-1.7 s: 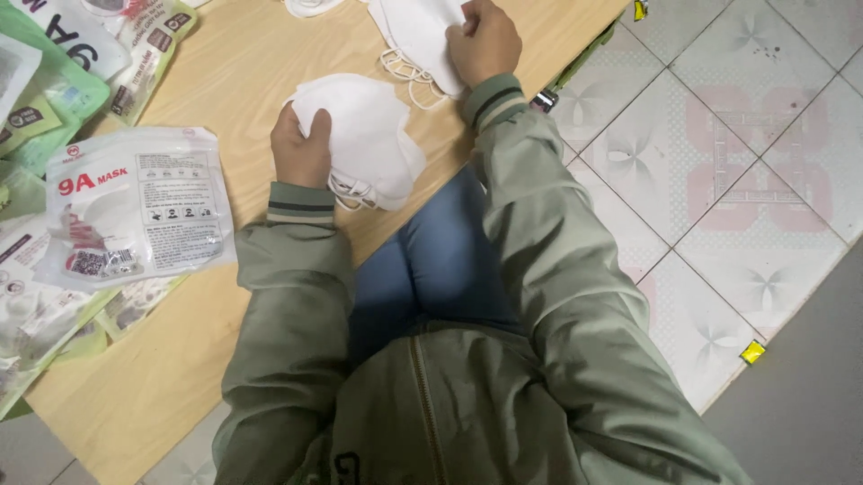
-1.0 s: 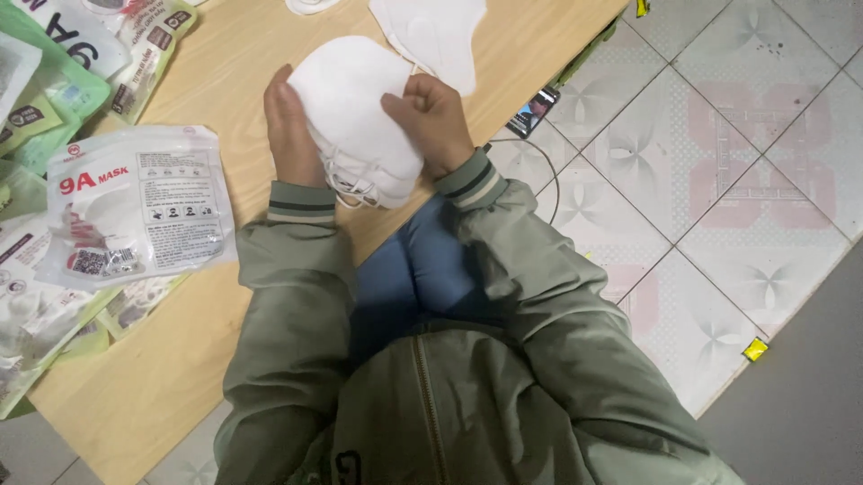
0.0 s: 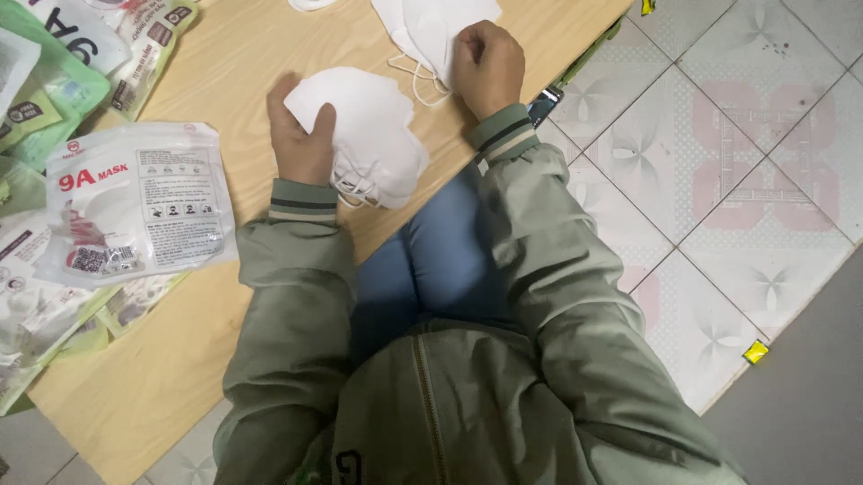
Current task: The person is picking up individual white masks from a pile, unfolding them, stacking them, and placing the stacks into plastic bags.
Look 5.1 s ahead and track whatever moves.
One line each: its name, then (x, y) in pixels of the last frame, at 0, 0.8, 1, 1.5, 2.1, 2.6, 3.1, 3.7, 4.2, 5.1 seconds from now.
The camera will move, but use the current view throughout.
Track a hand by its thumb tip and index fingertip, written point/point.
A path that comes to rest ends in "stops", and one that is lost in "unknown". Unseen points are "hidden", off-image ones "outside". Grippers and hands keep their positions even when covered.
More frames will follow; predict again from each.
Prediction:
white folded mask: (442, 27) (349, 105) (347, 105) (348, 107) hidden hidden hidden hidden hidden hidden
white folded mask: hidden (435, 30) (435, 30) (439, 25) (338, 105) (341, 102) hidden hidden hidden (429, 26)
white folded mask: hidden hidden hidden hidden (446, 34) (438, 24) (342, 94) (220, 79) (323, 104) (341, 117)
stack of white masks: (369, 154) (365, 159) (370, 163) (370, 156) (362, 162) (368, 155) (363, 161) (355, 103) (413, 31) (399, 37)
left hand: (324, 106)/(289, 76) (294, 85)/(327, 94) (323, 106)/(326, 93) (326, 107)/(303, 82) (312, 93)/(313, 87) (322, 101)/(327, 96) (310, 90)/(318, 85) (182, 112)/(164, 102) (288, 102)/(273, 88) (311, 102)/(317, 94)
right hand: (464, 48)/(457, 47) (400, 125)/(394, 127) (401, 111)/(401, 115) (456, 71)/(450, 70) (388, 138)/(385, 137) (455, 71)/(448, 65) (379, 138)/(375, 124) (380, 172)/(356, 128) (420, 90)/(438, 26) (437, 73)/(435, 60)

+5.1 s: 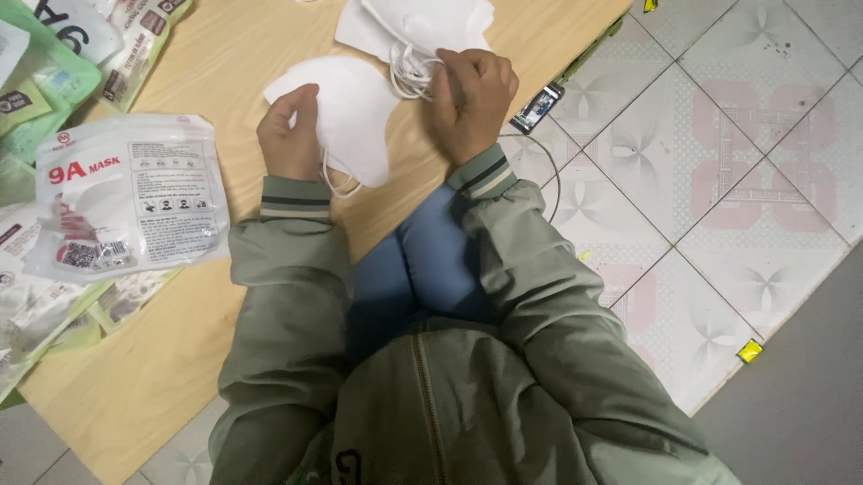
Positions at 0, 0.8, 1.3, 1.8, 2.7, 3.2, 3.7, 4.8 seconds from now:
white folded mask: hidden hidden hidden hidden hidden (434, 28) (421, 34) (337, 106)
white folded mask: (431, 19) (421, 40) (415, 46) (413, 53) (414, 55) (359, 92) (335, 110) hidden
white folded mask: (340, 110) (338, 113) (336, 113) (336, 112) (337, 112) (319, 138) hidden hidden
left hand: (309, 95)/(315, 87) (308, 92)/(314, 87) (307, 93)/(314, 88) (307, 91)/(314, 87) (307, 92)/(314, 86) (261, 71)/(314, 85) (293, 103)/(264, 78) (298, 93)/(276, 125)
right hand: (438, 68)/(437, 54) (434, 78)/(431, 72) (429, 81)/(435, 63) (431, 76)/(448, 55) (427, 67)/(467, 12) (399, 77)/(405, 86) (424, 81)/(442, 41) (409, 92)/(411, 70)

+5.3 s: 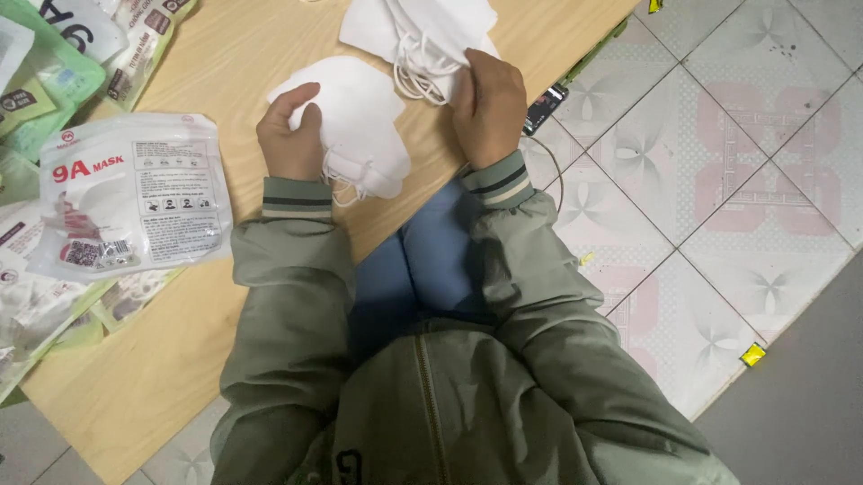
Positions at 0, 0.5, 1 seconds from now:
white folded mask: (445, 30) (341, 93) (342, 102)
left hand: (309, 107)/(314, 86) (289, 79)/(310, 90) (298, 104)/(285, 83)
right hand: (466, 72)/(463, 54) (392, 138)/(374, 117) (439, 95)/(441, 68)

